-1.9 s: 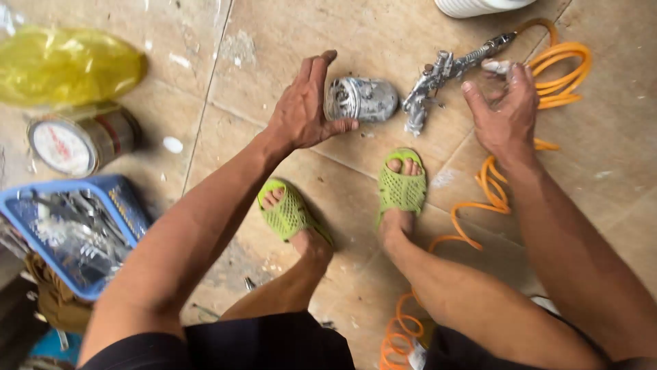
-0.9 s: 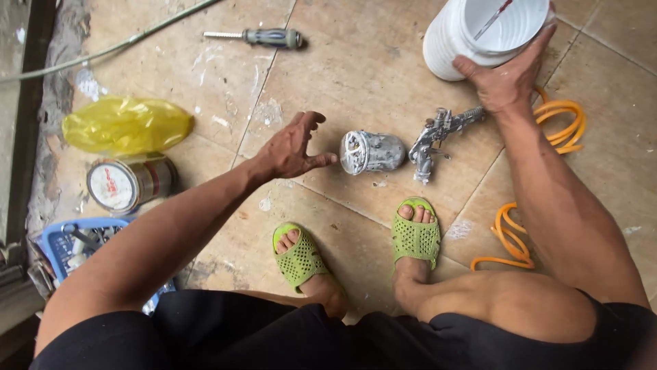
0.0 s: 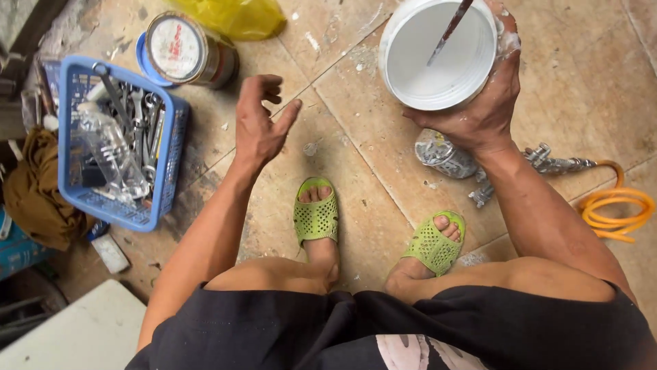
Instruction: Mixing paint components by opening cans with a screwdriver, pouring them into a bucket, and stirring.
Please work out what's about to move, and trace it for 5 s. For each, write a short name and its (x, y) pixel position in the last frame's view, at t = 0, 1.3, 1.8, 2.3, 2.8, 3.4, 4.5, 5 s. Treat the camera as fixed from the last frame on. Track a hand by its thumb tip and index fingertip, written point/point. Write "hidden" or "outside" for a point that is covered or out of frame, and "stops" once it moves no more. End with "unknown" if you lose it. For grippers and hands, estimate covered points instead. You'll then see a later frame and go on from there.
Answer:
white plastic bucket: (438, 53) (392, 92) stops
rusty-rimmed paint can: (195, 52) hidden (271, 79) (268, 88) (283, 117) (297, 132) (296, 139) (294, 140)
worn white can lid with red lettering: (176, 47) hidden (268, 78) (266, 88) (283, 115) (298, 129) (297, 136) (295, 138)
grey and blue screwdriver: outside outside outside outside (456, 117) (359, 186) (350, 195) (352, 197)
paint-stained brown stirring stick: (450, 31) (389, 73) stops
right hand: (405, 111)/(504, 20) (498, 70)/(490, 69) (447, 23)/(459, 5) (416, 3)/outside (461, 107)/(445, 94) (359, 193)/(373, 197) (348, 188)/(351, 208) (351, 188)/(349, 208)

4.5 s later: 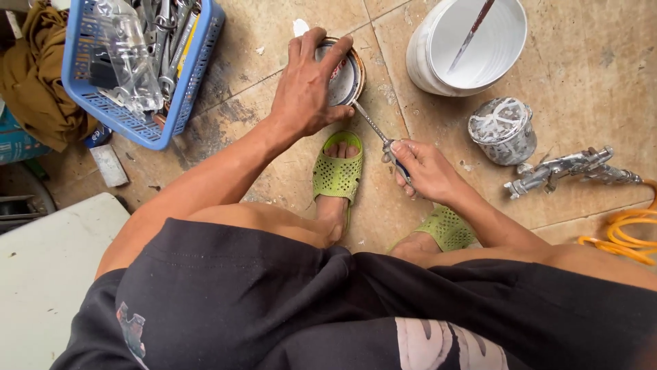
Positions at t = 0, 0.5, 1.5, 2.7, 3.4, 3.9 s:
rusty-rimmed paint can: (341, 74) (339, 74) (291, 27) (320, 51) (301, 42) (301, 42)
worn white can lid with red lettering: (338, 74) (336, 74) (277, 22) (315, 49) (274, 33) (275, 32)
grey and blue screwdriver: (390, 150) (392, 153) (391, 140) (368, 132) (371, 134) (383, 139)
left hand: (351, 113)/(346, 36) (350, 114)/(350, 40) (301, 64)/outside (318, 95)/(320, 3) (297, 85)/outside (295, 82)/outside
right hand: (391, 141)/(387, 165) (395, 141)/(384, 165) (388, 145)/(378, 149) (364, 120)/(356, 143) (373, 129)/(357, 151) (385, 136)/(370, 154)

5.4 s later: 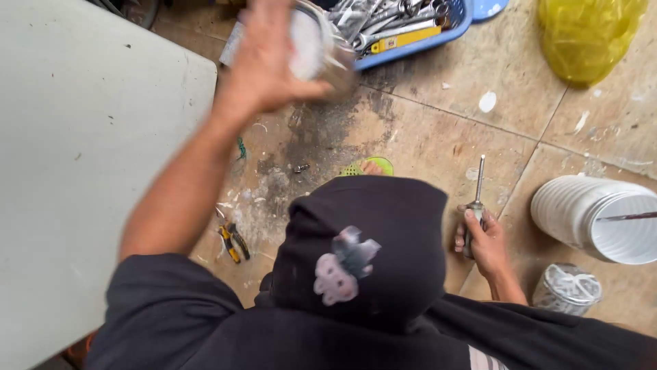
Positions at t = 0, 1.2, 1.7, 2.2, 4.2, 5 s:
rusty-rimmed paint can: (320, 57) (216, 24) hidden hidden hidden (314, 29)
worn white can lid with red lettering: (304, 43) outside hidden hidden hidden (259, 18)
grey and blue screwdriver: (475, 211) (472, 228) (469, 226) (465, 239) outside (565, 239)
shiny paint can with dark label: hidden hidden hidden outside hidden (566, 149)
blue-rimmed can lid with colourful logo: hidden hidden hidden outside hidden (594, 147)
left hand: (326, 96)/(297, 7) (227, 7)/outside unknown
right hand: (465, 218)/(460, 224) (453, 236)/(468, 241) (454, 231)/(485, 223) (458, 248)/(458, 224) outside (556, 242)/(545, 254)

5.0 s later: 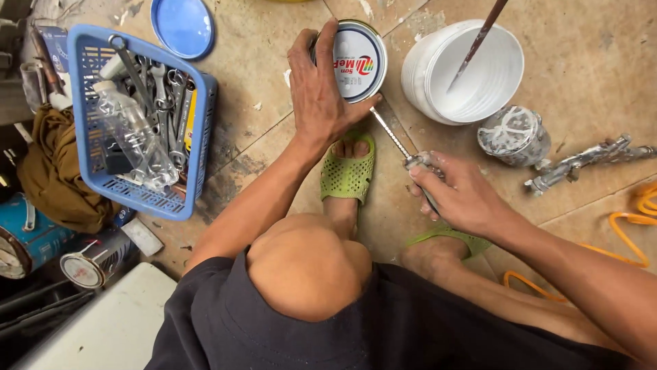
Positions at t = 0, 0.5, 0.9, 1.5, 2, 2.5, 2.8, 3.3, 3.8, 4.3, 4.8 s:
grey and blue screwdriver: (414, 163) (403, 150) (425, 150) (397, 156) (392, 157) (395, 145) (401, 153) (418, 161) (420, 171) stops
shiny paint can with dark label: (354, 64) (351, 64) (364, 77) (340, 71) (344, 68) (338, 74) (338, 74) (338, 74) (327, 66) (372, 48) (423, 36)
blue-rimmed can lid with colourful logo: (354, 62) (349, 61) (367, 81) (341, 68) (347, 68) (338, 67) (334, 51) (274, 35) stops
paint-stained brown stirring stick: (478, 40) (478, 40) (478, 40) (478, 40) (478, 40) (478, 40) (478, 40) (478, 40) (461, 46) (586, 114) (601, 110)
left hand: (381, 95)/(329, 22) (357, 116)/(348, 14) (368, 127)/(369, 39) (354, 114)/(340, 20) (361, 108)/(348, 22) (362, 101)/(354, 30) (352, 84)/(346, 9) (231, 32)/(232, 30) (349, 111)/(296, 36) (383, 121)/outside (443, 118)/outside
right hand: (413, 167)/(417, 184) (395, 151)/(403, 174) (414, 148)/(441, 176) (393, 147)/(392, 163) (397, 145)/(384, 163) (398, 151)/(406, 136) (401, 165)/(412, 167) (404, 190)/(423, 182) (458, 8)/(490, 25) (627, 108)/(624, 101) outside

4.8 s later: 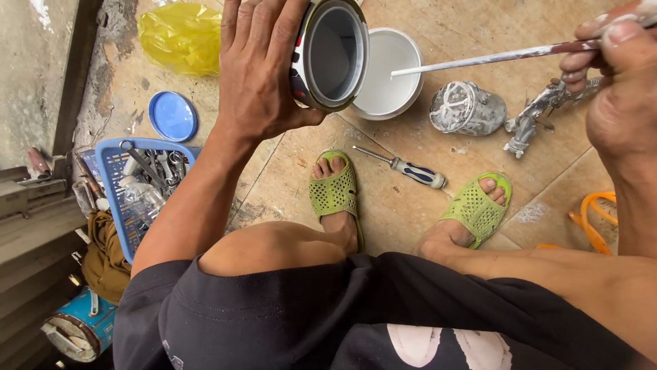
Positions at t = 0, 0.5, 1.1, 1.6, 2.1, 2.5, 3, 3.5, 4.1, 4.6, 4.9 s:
shiny paint can with dark label: (326, 54) (328, 57) (348, 47) (341, 43) (338, 43) (333, 38) (324, 31) (327, 32) (333, 35) (343, 52) (347, 53)
paint-stained brown stirring stick: (524, 53) (523, 55) (442, 32) (442, 37) (445, 12) (431, 54) (428, 36) (429, 15) (425, 34) (448, 49) (468, 40)
left hand: (349, 110)/outside (341, 101)/(306, 0) (366, 101)/outside (366, 106)/outside (363, 101)/outside (359, 101)/outside (345, 102)/outside (348, 101)/outside (352, 106)/outside (369, 105)/outside (334, 83)/outside
right hand: (613, 31)/(582, 36) (612, 39)/(585, 40) (455, 20)/(441, 22) (453, 17)/(445, 30) (451, 10)/outside (434, 47)/(427, 55) (438, 32)/(434, 35) (433, 12)/(411, 11) (426, 37)/(412, 33) (453, 42)/(452, 48) (481, 28)/(465, 33)

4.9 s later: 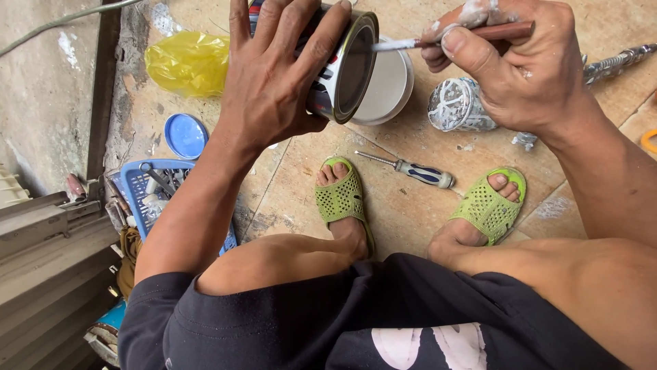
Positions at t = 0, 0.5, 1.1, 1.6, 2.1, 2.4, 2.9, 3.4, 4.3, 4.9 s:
shiny paint can with dark label: (331, 64) (334, 63) (334, 64) (335, 62) (335, 63) (335, 63) (332, 62) (328, 58) (310, 60) (322, 64)
paint-stained brown stirring stick: (441, 40) (477, 33) (472, 45) (481, 37) (482, 29) (478, 38) (477, 39) (475, 36) (479, 41) (498, 33)
left hand: (316, 95)/(343, 6) (324, 101)/(360, 14) (323, 89)/(357, 18) (330, 73)/(362, 16) (333, 74)/(362, 19) (337, 66)/(363, 23) (332, 65)/(361, 21) (323, 96)/outside (330, 123)/(270, 11) (341, 90)/(301, 6)
right hand: (445, 29)/(432, 35) (495, 11)/(474, 28) (521, 24)/(493, 33) (533, 14)/(507, 21) (528, 15)/(503, 16) (523, 20)/(498, 25) (530, 20)/(501, 24) (535, 5)/(510, 20) outside/(539, 6) outside/(576, 5)

